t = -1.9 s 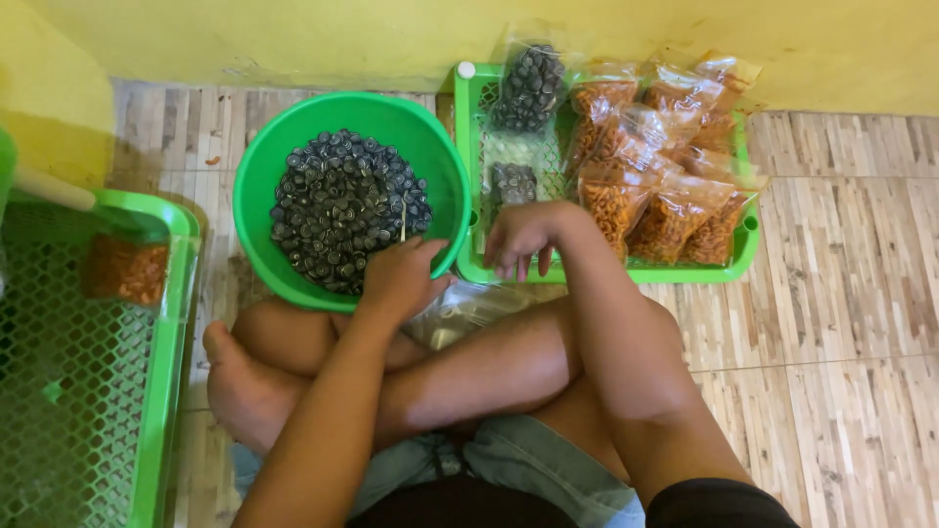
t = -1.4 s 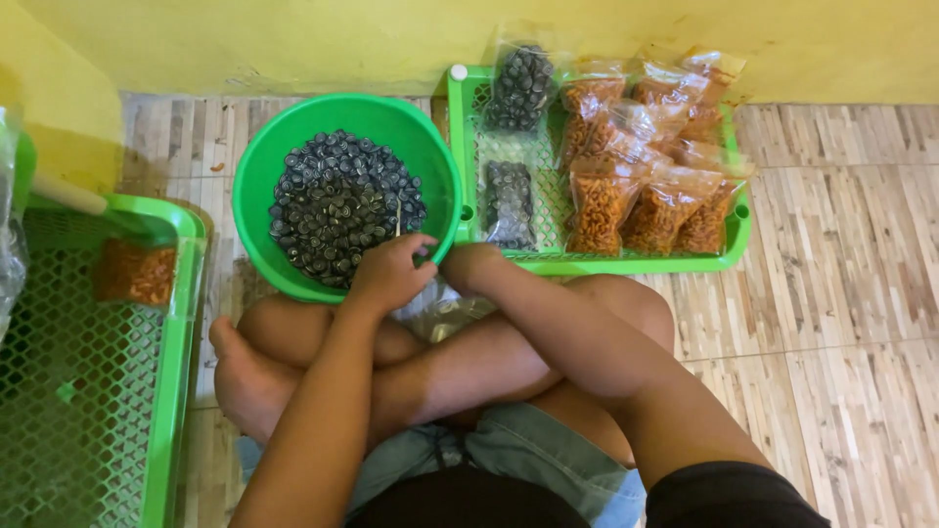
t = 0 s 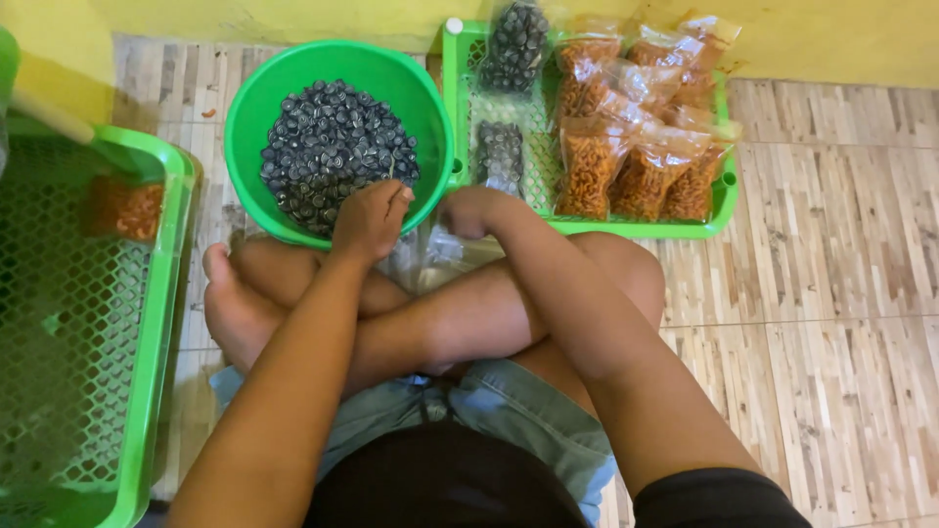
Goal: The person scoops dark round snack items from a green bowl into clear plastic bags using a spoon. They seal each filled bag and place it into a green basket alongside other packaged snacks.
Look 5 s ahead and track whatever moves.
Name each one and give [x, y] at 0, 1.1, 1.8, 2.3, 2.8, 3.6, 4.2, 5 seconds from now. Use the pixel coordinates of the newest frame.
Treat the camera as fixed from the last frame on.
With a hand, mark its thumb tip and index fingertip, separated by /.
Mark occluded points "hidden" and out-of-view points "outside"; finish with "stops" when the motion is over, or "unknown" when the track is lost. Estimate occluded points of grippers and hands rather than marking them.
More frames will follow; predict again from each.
clear plastic zip bag: hidden [429, 260] [486, 179] [485, 55] [393, 65] [375, 110] [377, 109] [398, 104]
pile of empty clear plastic bags: [443, 255] [422, 265] [442, 259] stops
left hand: [405, 189]/[405, 204] [401, 177]/[403, 193] [404, 186]/[395, 174] [384, 133]/[381, 130] [359, 104]/[354, 98] [310, 97]/[319, 92] [333, 93]/[308, 78] [381, 115]/[355, 84]
right hand: [449, 232]/[452, 227] [434, 243]/[437, 245] [476, 162]/[478, 167] [526, 63]/[545, 74] [462, 91]/[486, 83] [443, 109]/[438, 110] [444, 108]/[445, 107] [417, 124]/[419, 123]

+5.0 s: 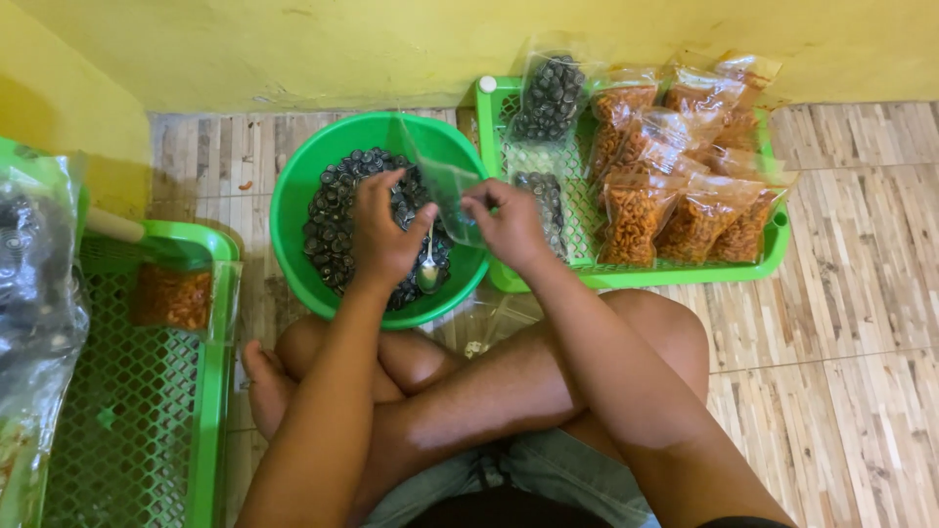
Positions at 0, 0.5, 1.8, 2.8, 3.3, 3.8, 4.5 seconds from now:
clear plastic zip bag: [443, 182] [421, 186] [435, 192] [432, 185] [420, 232] [404, 215] [415, 212]
left hand: [431, 201]/[401, 170] [438, 204]/[417, 174] [419, 218]/[415, 187] [425, 236]/[411, 195] [448, 265]/[419, 195] [433, 235]/[362, 183] [431, 238]/[383, 176]
right hand: [463, 200]/[465, 199] [432, 242]/[425, 226] [449, 227]/[459, 229] [472, 211]/[475, 203] [446, 245]/[442, 229] [503, 312]/[504, 322] [498, 322]/[487, 302]

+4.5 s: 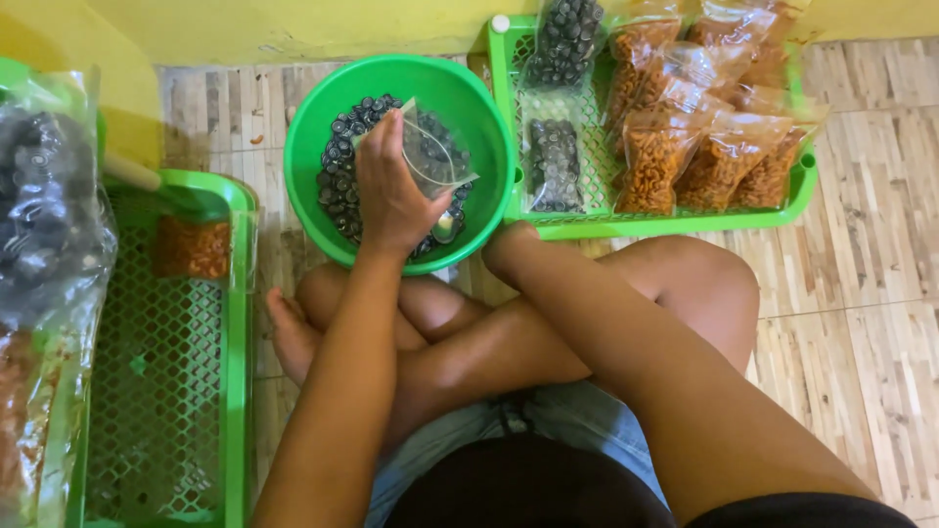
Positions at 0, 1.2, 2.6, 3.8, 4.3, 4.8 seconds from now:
clear plastic zip bag: [430, 151] [416, 143] [449, 112] [421, 153] [416, 158] [416, 161]
pile of empty clear plastic bags: hidden [511, 270] [502, 303] stops
left hand: [447, 181]/[397, 110] [447, 176]/[375, 105] [472, 158]/[425, 67] [452, 194]/[404, 115] [444, 200]/[397, 118] [433, 206]/[395, 120]
right hand: [514, 271]/[502, 252] [542, 228]/[545, 234] [470, 114]/[480, 117] [444, 144]/[433, 162] [439, 155]/[428, 171] [429, 163]/[435, 177]

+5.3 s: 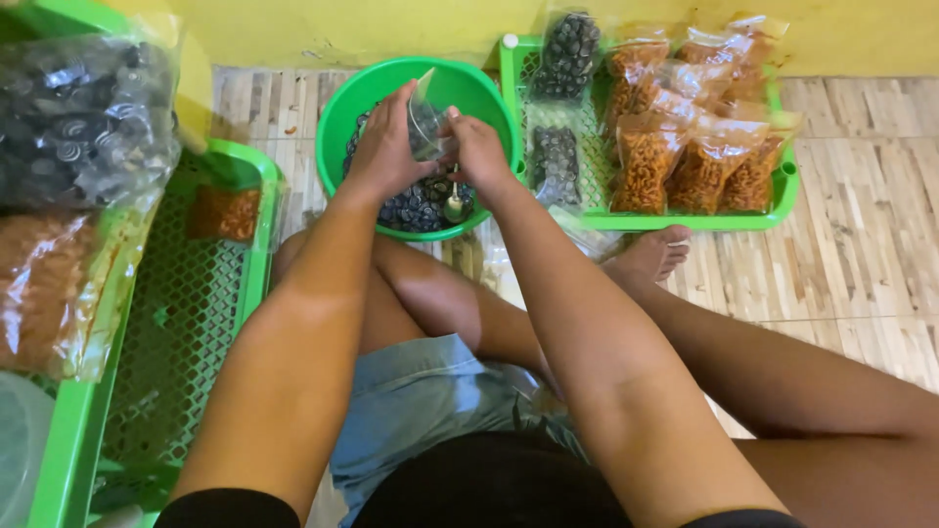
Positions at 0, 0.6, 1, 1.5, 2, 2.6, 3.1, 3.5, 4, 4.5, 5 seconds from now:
clear plastic zip bag: [425, 120] [422, 110] [425, 107] [425, 110] [451, 90] [470, 67] [461, 91] [429, 118] [413, 108] [412, 93] [406, 86]
green bowl of dark round snacks: [418, 148] [418, 148] [418, 148] [418, 148] [418, 148] [418, 148] [418, 148] [418, 148] [418, 148] [403, 121] [418, 96]
left hand: [441, 166]/[413, 84] [435, 166]/[404, 71] [437, 163]/[409, 66] [438, 166]/[408, 66] [462, 146]/[431, 38] [486, 116]/[452, 18] [476, 153]/[435, 44] [441, 165]/[420, 78] [423, 155]/[392, 65] [423, 137]/[396, 56] [421, 131]/[391, 47]
right hand: [452, 108]/[439, 134] [446, 99]/[437, 131] [449, 97]/[442, 127] [451, 97]/[441, 130] [487, 69]/[465, 106] [490, 50]/[488, 71] [494, 72]/[484, 75] [448, 105]/[442, 115] [444, 173]/[456, 163] [440, 228]/[461, 201] [446, 202]/[461, 173]

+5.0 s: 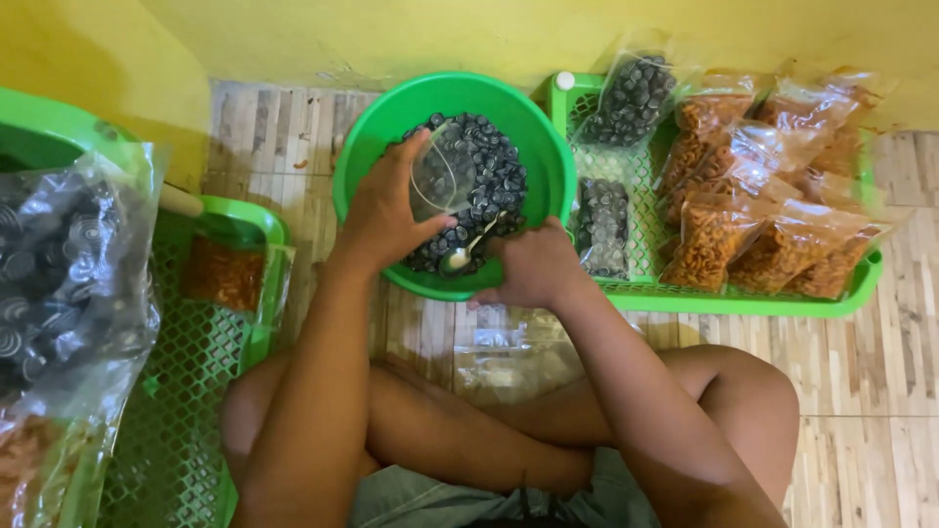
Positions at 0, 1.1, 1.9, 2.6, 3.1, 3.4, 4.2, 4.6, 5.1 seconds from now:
metal spoon: [471, 245] [464, 253] [461, 258] [493, 160] [469, 198] [486, 180] [510, 155] [487, 160] [499, 167]
left hand: [454, 223]/[426, 130] [457, 221]/[437, 133] [440, 197]/[409, 122] [430, 211]/[414, 143] [426, 209]/[420, 143] [440, 199]/[424, 138] [459, 192]/[434, 136] [455, 187]/[432, 136] [450, 228]/[431, 133]
right hand: [477, 301]/[494, 260] [493, 228]/[493, 231] [492, 223]/[488, 225] [522, 192]/[520, 188] [479, 213]/[477, 210] [504, 197]/[496, 190] [526, 205]/[526, 191] [505, 206]/[503, 191] [518, 187]/[516, 178]

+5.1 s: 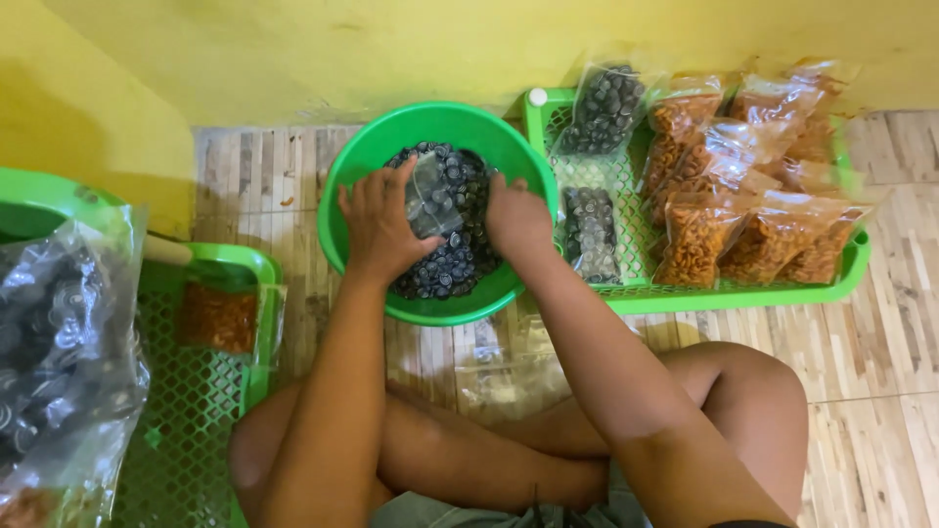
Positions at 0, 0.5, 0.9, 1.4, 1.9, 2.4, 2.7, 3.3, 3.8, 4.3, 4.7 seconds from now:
clear plastic zip bag: [430, 198] [423, 195] [422, 191] stops
metal spoon: [483, 184] [497, 190] [478, 203] [469, 191] [483, 166] [485, 201] [476, 203] [452, 189] [464, 197] [473, 204] [473, 185]
left hand: [440, 247]/[411, 157] [434, 232]/[408, 156] [433, 232]/[403, 158] [431, 221]/[396, 155] stops
right hand: [504, 201]/[500, 193] [502, 213]/[500, 203] [492, 214]/[487, 211] [488, 215]/[480, 208] [509, 217]/[507, 207] [493, 223]/[492, 217] [490, 208]/[480, 207] [489, 231]/[477, 218] [500, 213]/[503, 199] [486, 209]/[478, 209] [488, 201]/[483, 201]

